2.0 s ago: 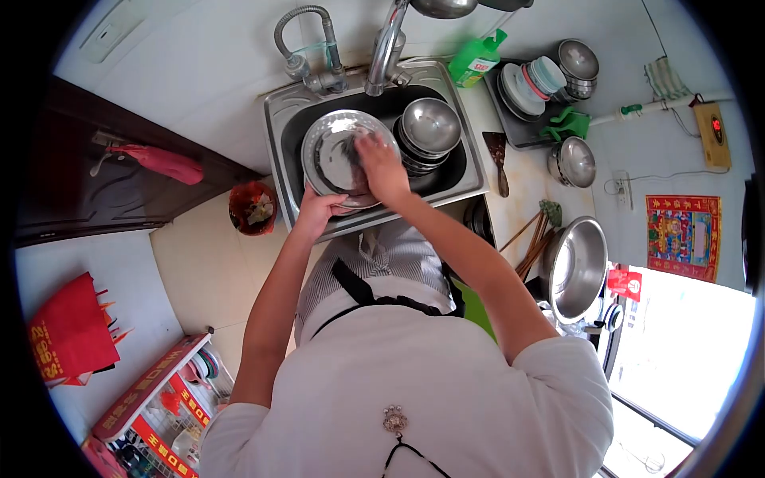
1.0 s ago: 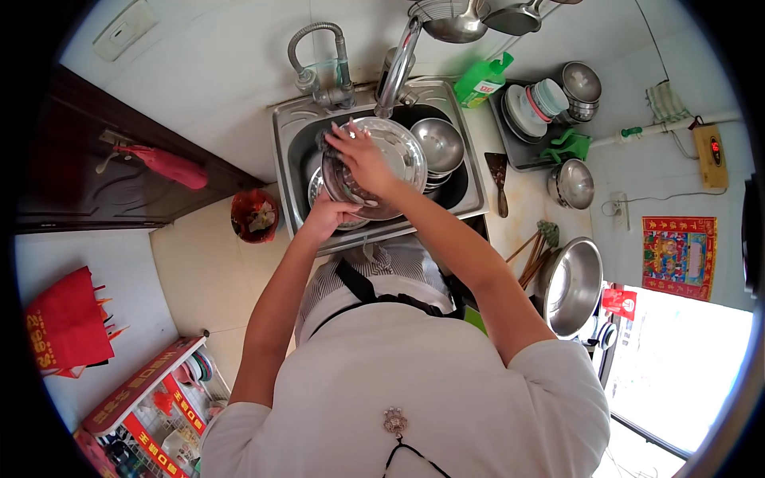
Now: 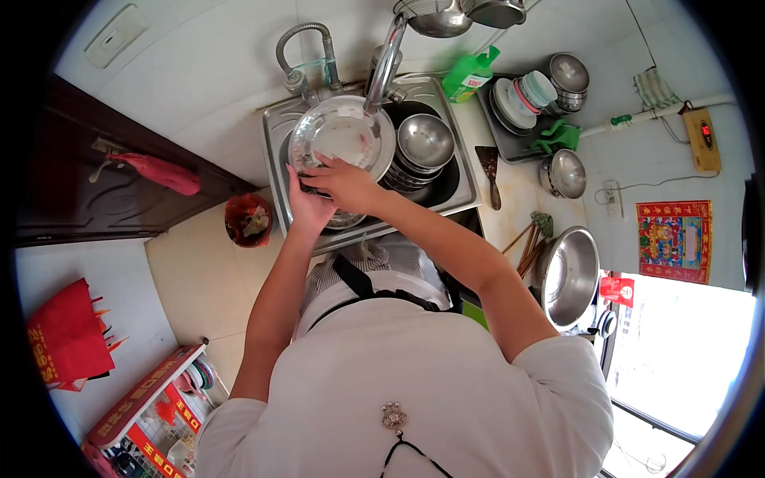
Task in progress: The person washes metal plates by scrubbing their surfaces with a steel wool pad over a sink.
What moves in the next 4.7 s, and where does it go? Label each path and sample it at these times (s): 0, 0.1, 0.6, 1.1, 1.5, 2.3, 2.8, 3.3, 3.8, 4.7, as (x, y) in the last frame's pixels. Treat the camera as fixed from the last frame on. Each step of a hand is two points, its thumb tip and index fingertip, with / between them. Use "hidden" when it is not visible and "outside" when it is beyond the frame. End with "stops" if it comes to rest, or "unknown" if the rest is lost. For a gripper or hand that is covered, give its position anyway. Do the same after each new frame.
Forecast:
round steel plate: (342, 143) (332, 146) (322, 144) (330, 152) (342, 158) (330, 155) (326, 160) (321, 164) (354, 162) (324, 142)
steel wool pad: (311, 180) (314, 188) (325, 184) (313, 171) (312, 169) (314, 191) (356, 151) (349, 159) (294, 161) (326, 177)
left hand: (289, 167)/(323, 160) (283, 170)/(315, 160) (291, 172)/(317, 164) (306, 178)/(327, 172) (334, 199)/(340, 185) (300, 175)/(322, 173) (320, 189)/(322, 180) (311, 188)/(315, 184) (336, 196)/(341, 194) (311, 170)/(316, 165)
right hand: (332, 195)/(307, 181) (342, 202)/(316, 189) (355, 197)/(325, 189) (337, 199)/(311, 179) (324, 177)/(308, 157) (324, 207)/(307, 189) (367, 171)/(351, 152) (370, 176)/(349, 162) (310, 177)/(289, 164) (343, 195)/(328, 180)

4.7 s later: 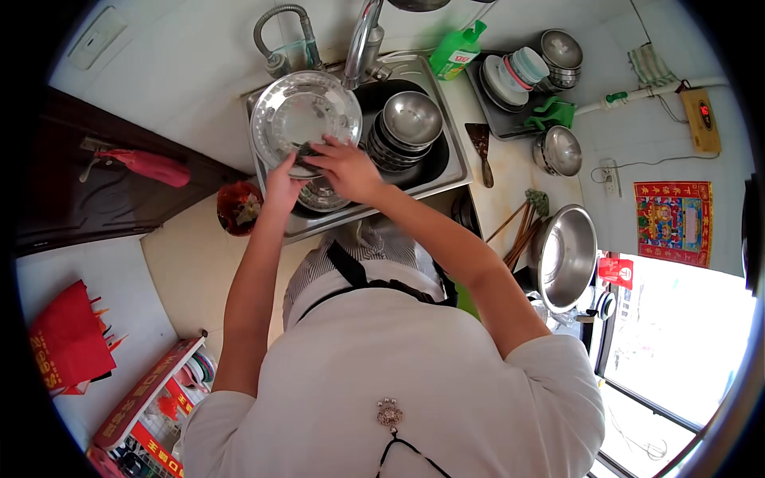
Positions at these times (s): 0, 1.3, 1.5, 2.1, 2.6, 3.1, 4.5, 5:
round steel plate: (306, 122) (293, 126) (303, 119) (298, 135) (312, 145) (310, 143) (334, 151) (338, 149)
steel wool pad: (307, 157) (349, 139) (350, 144) (347, 118) (321, 144) (325, 157) (283, 146) (292, 136)
left hand: (293, 151)/(299, 146) (302, 157)/(296, 146) (301, 150)/(305, 141) (303, 167)/(303, 157) (303, 184)/(303, 173) (304, 183)/(303, 176) (326, 185)/(331, 175) (328, 187)/(324, 169)
right hand: (325, 174)/(309, 160) (343, 148)/(355, 128) (353, 133)/(351, 124) (350, 124)/(352, 109) (330, 164)/(320, 129) (330, 161)/(326, 146) (293, 160)/(278, 133) (302, 152)/(293, 126)

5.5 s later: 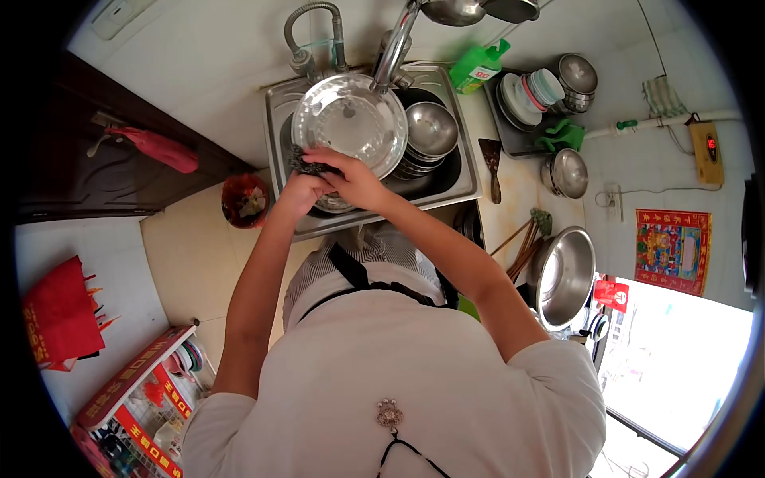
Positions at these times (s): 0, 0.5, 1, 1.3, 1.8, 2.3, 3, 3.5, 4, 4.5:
round steel plate: (349, 127) (346, 130) (344, 135) (326, 133) (320, 132) (339, 155) (333, 166) (356, 153) (347, 153) (343, 150)
steel wool pad: (306, 161) (314, 175) (311, 174) (315, 179) (313, 173) (325, 118) (357, 161) (384, 118) (336, 121) (345, 111)
left hand: (322, 177)/(329, 157) (287, 146)/(328, 148) (287, 151)/(324, 151) (301, 160)/(314, 158) (299, 161)/(308, 159) (321, 181)/(321, 177) (311, 156)/(303, 150) (338, 170)/(331, 166) (334, 175)/(335, 163) (330, 172)/(330, 160)
right hand: (328, 177)/(308, 158) (339, 185)/(320, 173) (335, 191)/(316, 174) (351, 194)/(325, 182) (339, 187)/(319, 171) (345, 138)/(332, 116) (361, 177)/(352, 161) (374, 123)/(383, 107) (343, 134)/(338, 120) (345, 124)/(340, 109)

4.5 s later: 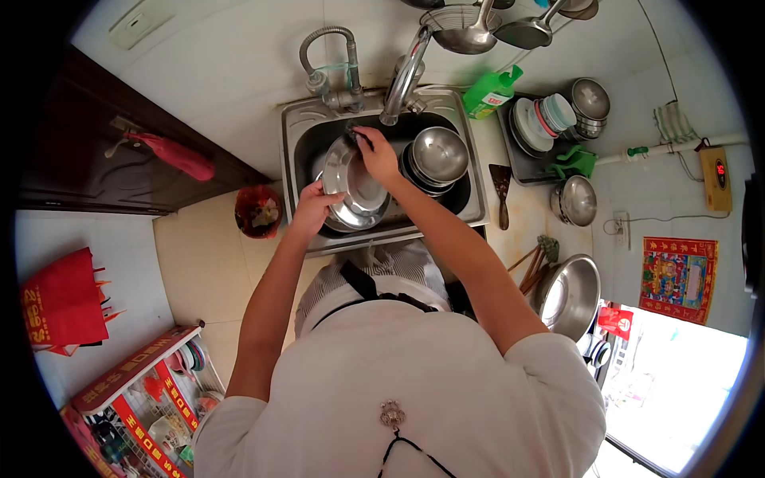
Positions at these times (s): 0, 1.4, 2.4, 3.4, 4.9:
round steel plate: (354, 174) (355, 170) (336, 166) (340, 159) (345, 173)
steel wool pad: (357, 136) (383, 136) (354, 144) (311, 191) (379, 138)
left hand: (340, 196)/(340, 184) (336, 186)/(337, 175) (296, 167)/(316, 162) (294, 169)/(315, 161) (300, 185)/(314, 177)
right hand: (357, 149)/(353, 134) (376, 135)/(378, 128) (351, 156)/(349, 139) (330, 200)/(321, 184) (378, 139)/(378, 128)

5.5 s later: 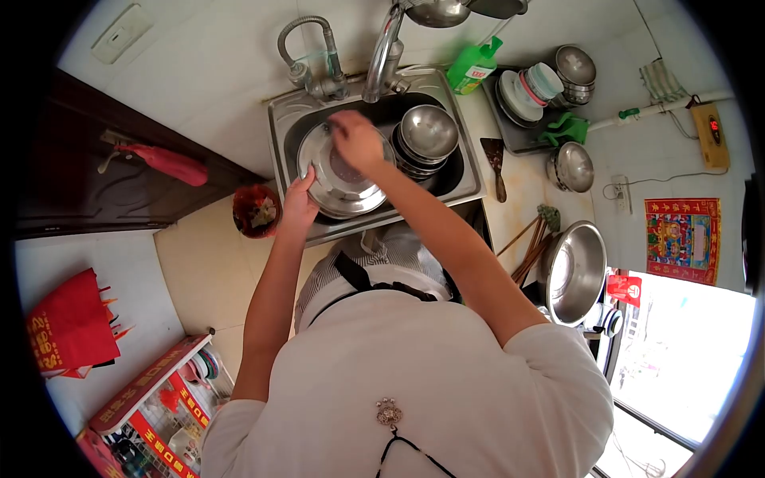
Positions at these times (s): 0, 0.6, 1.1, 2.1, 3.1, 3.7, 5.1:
round steel plate: (343, 168) (332, 155) (332, 153) (340, 173) (347, 158) (341, 157) (332, 156)
steel wool pad: (338, 129) (306, 180) (320, 185) (385, 177) (352, 158) (320, 174) (348, 128)
left hand: (309, 166)/(316, 163) (281, 165)/(309, 163) (302, 167)/(316, 166) (307, 180)/(317, 178) (336, 186)/(339, 179) (329, 193)/(328, 176) (321, 192)/(318, 173)
right hand: (337, 130)/(335, 119) (324, 188)/(310, 178) (338, 201)/(325, 189) (381, 160)/(391, 157) (358, 170)/(360, 146) (336, 188)/(323, 180) (353, 144)/(341, 134)

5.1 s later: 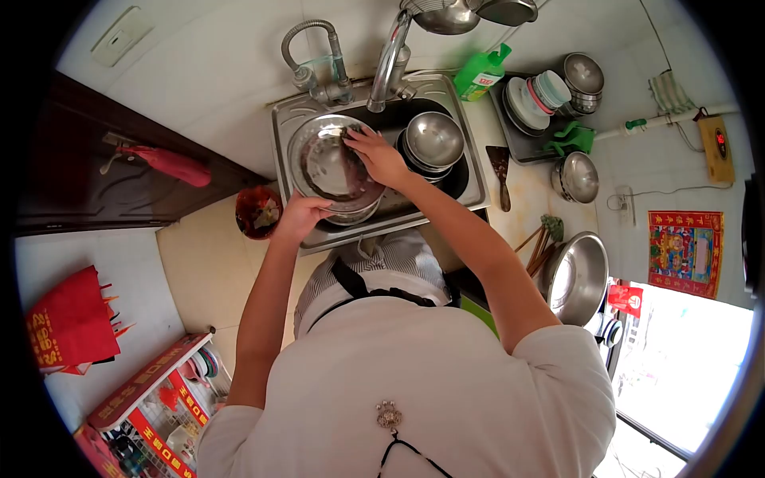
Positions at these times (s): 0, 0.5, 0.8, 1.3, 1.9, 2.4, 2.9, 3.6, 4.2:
round steel plate: (336, 163) (353, 165) (333, 157) (328, 175) (342, 185) stops
steel wool pad: (353, 136) (321, 188) (346, 184) (348, 195) (367, 208) (356, 192) (395, 198) (518, 327) (525, 377)
left hand: (324, 201)/(321, 181) (302, 172)/(334, 173) (304, 181)/(322, 176) (308, 191)/(323, 190) (326, 193)/(318, 198) (348, 183)/(344, 175) (386, 183)/(383, 171) (520, 320)/(520, 312) (528, 342)/(530, 332)
right hand: (358, 153)/(345, 142) (328, 200)/(311, 185) (366, 201)/(342, 187) (350, 203)/(340, 187) (365, 217)/(364, 203) (363, 178)/(357, 176) (404, 193)/(400, 188) (526, 331)/(522, 322) (531, 381)/(526, 378)

